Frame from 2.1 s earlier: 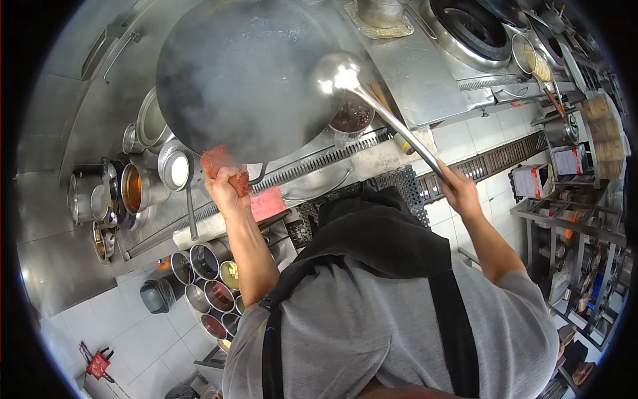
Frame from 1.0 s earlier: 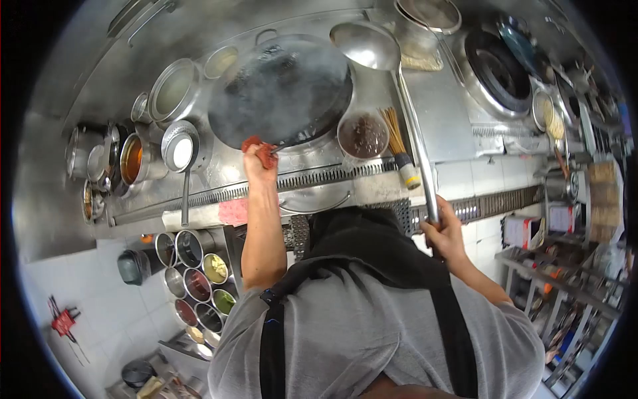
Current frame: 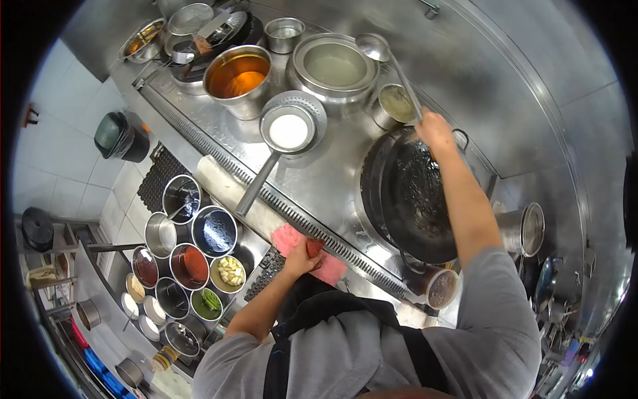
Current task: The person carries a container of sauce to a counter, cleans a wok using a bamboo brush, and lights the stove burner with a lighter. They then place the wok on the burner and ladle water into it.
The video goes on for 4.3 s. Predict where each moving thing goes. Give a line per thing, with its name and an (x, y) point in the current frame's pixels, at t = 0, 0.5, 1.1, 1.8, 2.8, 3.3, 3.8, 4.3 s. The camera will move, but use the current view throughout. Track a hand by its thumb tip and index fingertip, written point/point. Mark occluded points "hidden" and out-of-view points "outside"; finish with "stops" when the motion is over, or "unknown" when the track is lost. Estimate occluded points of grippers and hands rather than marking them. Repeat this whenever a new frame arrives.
long steel ladle with wooden handle: (401, 78) (382, 89) (499, 226) (471, 248) (473, 254) (473, 254) (473, 254) hidden
clear plastic pitcher of brown sauce: (439, 287) (439, 287) (439, 287) (439, 287) (428, 288) (458, 316) (472, 393) outside
left hand: (321, 256)/(312, 239) (315, 261)/(298, 245) (372, 296)/(369, 283) (413, 308)/(411, 293) (409, 289)/(416, 280) (443, 308)/(453, 302) (469, 383)/(477, 382) outside
right hand: (423, 126)/(424, 125) (394, 108)/(393, 111) (507, 261)/(503, 261) (483, 295)/(488, 282) (443, 296)/(444, 290) (466, 331)/(469, 324) outside outside

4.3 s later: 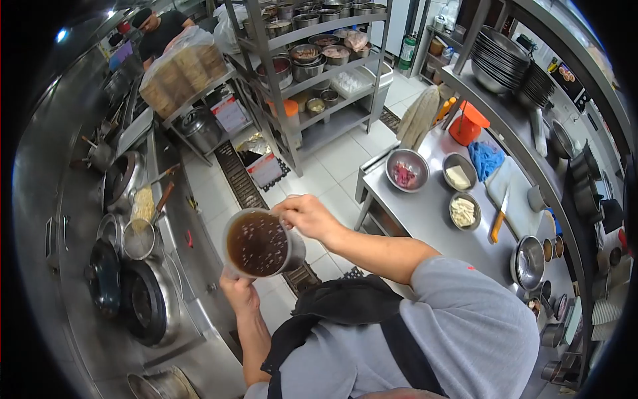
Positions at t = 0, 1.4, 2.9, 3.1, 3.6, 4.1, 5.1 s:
clear plastic pitcher of brown sauce: (260, 243) (368, 46) (461, 27) (467, 25) (471, 23) stops
left hand: (250, 270)/(242, 257) (352, 58)/(357, 52) (453, 30)/(454, 28) (459, 27)/(460, 26) (464, 25)/(466, 24) (466, 29)/(466, 27) (468, 29)/(468, 26)
right hand: (284, 217)/(273, 217) (387, 51)/(384, 50) (470, 33)/(468, 32) (475, 30)/(473, 29) (478, 27)/(477, 26) (478, 29)/(477, 29) (477, 36)/(480, 37)

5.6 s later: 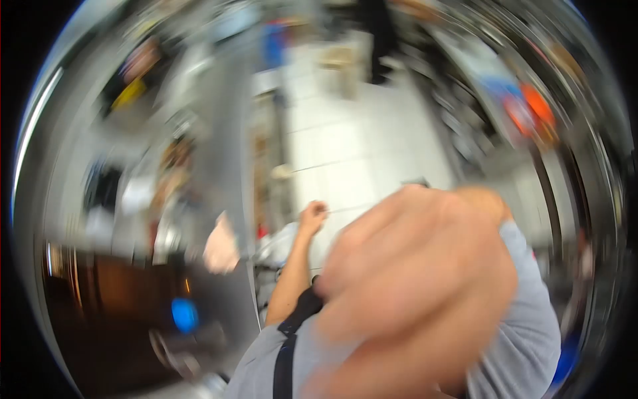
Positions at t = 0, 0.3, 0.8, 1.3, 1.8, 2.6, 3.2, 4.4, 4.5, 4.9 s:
long steel ladle with wooden handle: hidden hidden hidden hidden (581, 76) (581, 76) (578, 69) (560, 45) (556, 40) (548, 36)
left hand: (323, 215)/(322, 211) (367, 236)/(362, 235) (483, 180)/(481, 179) (542, 183)/(541, 182) (586, 163)/(580, 162) (552, 129)/(549, 129) (539, 85)/(539, 86) (539, 47)/(537, 45) stops
right hand: (360, 337)/(376, 332) (611, 240)/(615, 237) unknown

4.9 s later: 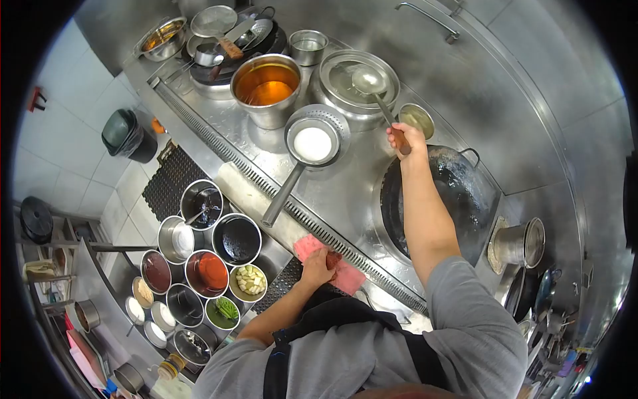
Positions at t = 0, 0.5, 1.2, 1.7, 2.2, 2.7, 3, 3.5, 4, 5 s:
long steel ladle with wooden handle: (384, 108) (483, 189) (462, 265) (427, 238) (442, 246) (442, 246) (442, 246) (453, 246) (434, 238) (433, 263)
bamboo wok brush: (445, 306) (445, 306) (445, 306) (445, 306) (445, 306) (445, 306) (445, 306) (445, 306) (445, 306) (469, 298)
left hand: (333, 267)/(329, 249) (336, 266)/(328, 250) (414, 292)/(406, 277) (418, 280)/(412, 261) (440, 283)/(443, 276) (440, 280)/(442, 274) (441, 280)/(443, 274) (440, 281)/(447, 270) (414, 281)/(417, 261) (415, 279)/(407, 267)
right hand: (393, 124)/(392, 127) (496, 228)/(490, 225) (463, 305)/(462, 298) (396, 328)/(397, 324) (387, 315)/(391, 311) (384, 317)/(388, 313) (383, 318)/(388, 314) (395, 334)/(397, 332) (389, 315)/(392, 313) (460, 322)/(468, 311)

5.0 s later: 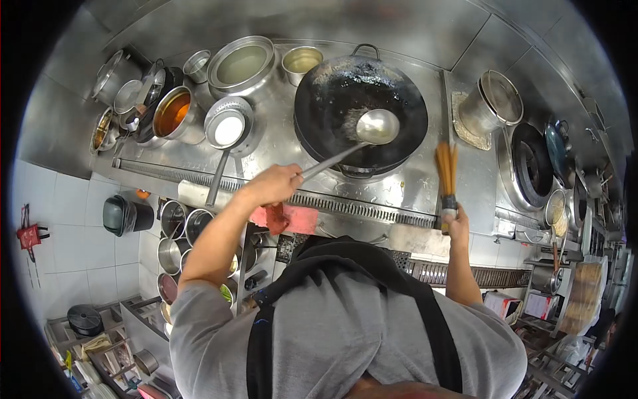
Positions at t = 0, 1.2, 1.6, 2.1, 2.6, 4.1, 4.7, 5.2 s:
long steel ladle with wooden handle: (334, 160) (308, 142) (312, 143) (323, 160) (344, 157) (427, 199) stops
dark red cloth: (276, 216) (276, 216) (276, 216) hidden hidden (274, 210) (276, 206) (360, 176)
bamboo wok brush: (448, 185) (377, 93) (365, 107) (416, 91) (387, 136) (333, 106) (345, 128) (373, 115)
left hand: (304, 181)/(299, 175) (277, 184)/(275, 191) (283, 177)/(276, 175) (297, 195)/(305, 202) (331, 188)/(341, 196) (283, 218)/(265, 208) (282, 197)/(284, 195) (356, 162)/(360, 168)
right hand: (445, 215)/(452, 200) (408, 128)/(408, 107) (408, 134)/(403, 109) (433, 124)/(433, 104) (412, 159)/(408, 140) (364, 123)/(362, 107) (381, 145)/(378, 127) (403, 130)/(398, 115)

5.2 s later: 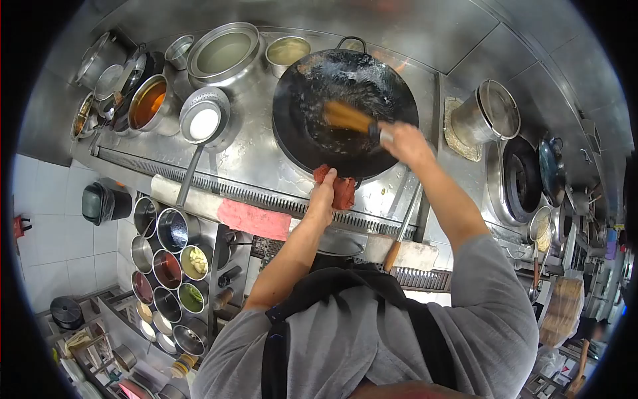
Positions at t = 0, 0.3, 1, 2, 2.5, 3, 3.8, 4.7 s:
large black wok: (346, 115) (345, 115) (345, 116) (339, 113) (338, 113) (340, 113) (338, 114) (314, 109)
dark red cloth: (337, 187) (336, 185) (308, 174) (306, 174) (302, 173) (296, 170) (295, 169) (260, 166)
bamboo wok brush: (357, 121) (374, 89) (309, 97) (337, 81) (356, 83) (368, 90) (316, 91) (377, 207)
left hand: (334, 171)/(338, 177) (337, 179)/(336, 174) (311, 173)/(311, 166) (310, 171)/(310, 164) (306, 171)/(308, 164) (301, 167)/(302, 161) (298, 166)/(300, 161) (267, 167)/(242, 132)
right hand: (389, 139)/(385, 122) (393, 118)/(392, 102) (333, 128)/(338, 113) (360, 105)/(363, 89) (382, 108)/(379, 93) (387, 122)/(386, 103) (339, 125)/(340, 106) (403, 235)/(404, 211)

